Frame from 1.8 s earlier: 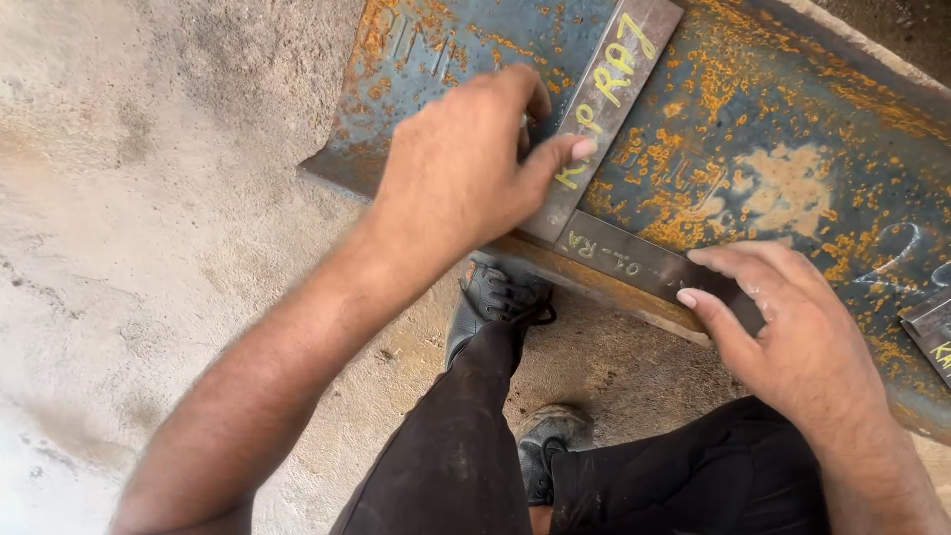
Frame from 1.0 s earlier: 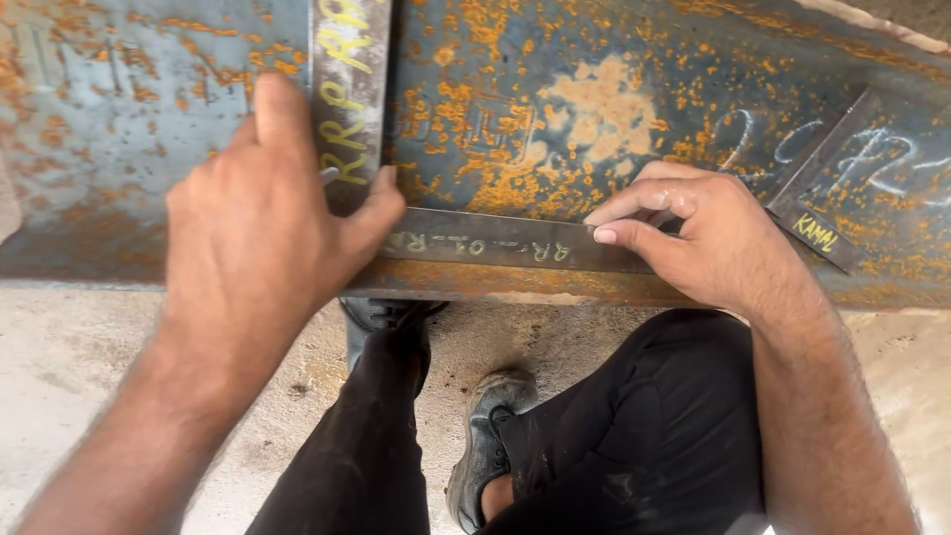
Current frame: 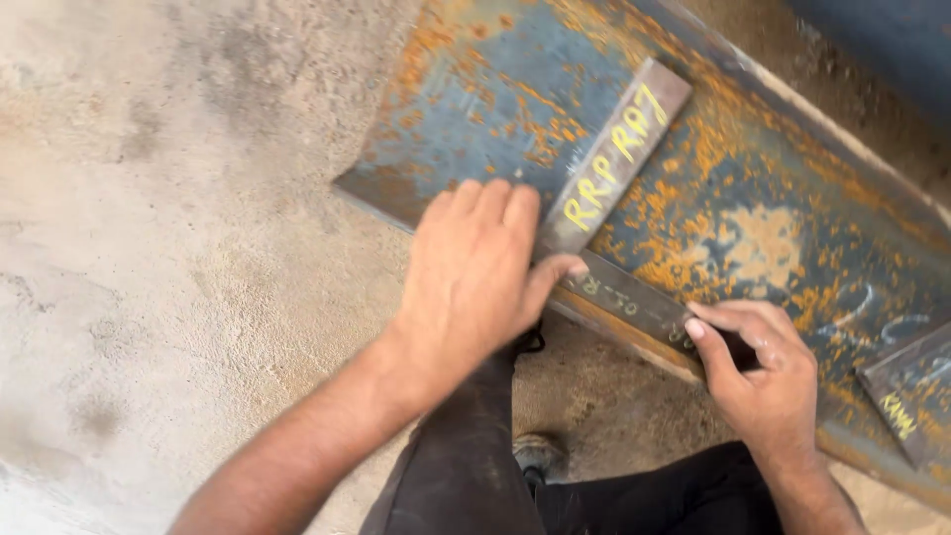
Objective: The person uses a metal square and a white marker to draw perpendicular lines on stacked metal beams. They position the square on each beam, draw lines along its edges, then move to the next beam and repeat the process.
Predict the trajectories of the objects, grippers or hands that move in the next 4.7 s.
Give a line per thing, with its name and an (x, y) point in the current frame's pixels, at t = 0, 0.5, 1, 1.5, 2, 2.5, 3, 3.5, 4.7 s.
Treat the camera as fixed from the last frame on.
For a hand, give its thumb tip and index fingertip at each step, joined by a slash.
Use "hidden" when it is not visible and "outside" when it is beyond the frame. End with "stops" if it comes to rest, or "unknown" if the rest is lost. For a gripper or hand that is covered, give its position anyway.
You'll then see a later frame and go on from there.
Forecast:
small metal square with yellow RRP RAJ lettering: (590, 201) (607, 198) (607, 197) (617, 197) (612, 189) (607, 222) (612, 276) (610, 190) (613, 281)
white chalk marker: hidden hidden hidden (546, 189) (583, 123) hidden hidden hidden hidden
left hand: (587, 271)/(531, 226) (581, 261)/(542, 230) (574, 252)/(543, 233) (552, 233)/(530, 183) (558, 143)/(549, 129) (623, 96)/(620, 62) (613, 132)/(612, 113) (537, 266)/(536, 245) (621, 138)/(612, 124)

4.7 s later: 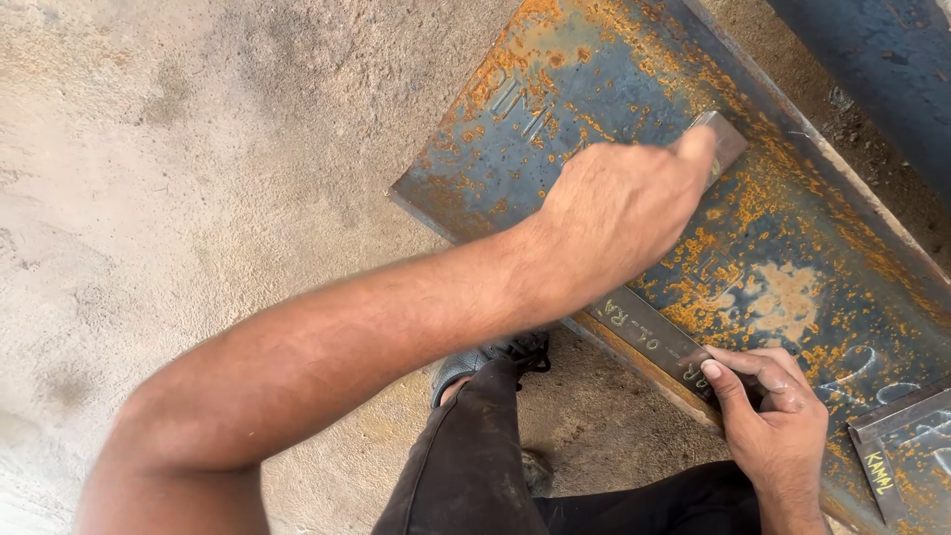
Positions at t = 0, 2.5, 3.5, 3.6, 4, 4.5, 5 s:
white chalk marker: hidden (626, 491) (500, 339) (484, 340) stops
large steel try square: hidden (836, 470) (636, 234) (643, 239) (625, 210) (629, 219) (625, 224)
left hand: (675, 182)/(668, 167) (696, 503)/(625, 488) (555, 356)/(577, 375) (524, 359)/(541, 361) (524, 370)/(532, 347) (547, 365)/(552, 347) (549, 374)/(555, 362)
right hand: (711, 365)/(712, 352) (947, 396)/(911, 369) (565, 443)/(607, 370) (582, 442)/(616, 377) (584, 433)/(619, 375) (591, 435)/(634, 398) (593, 437)/(626, 398)

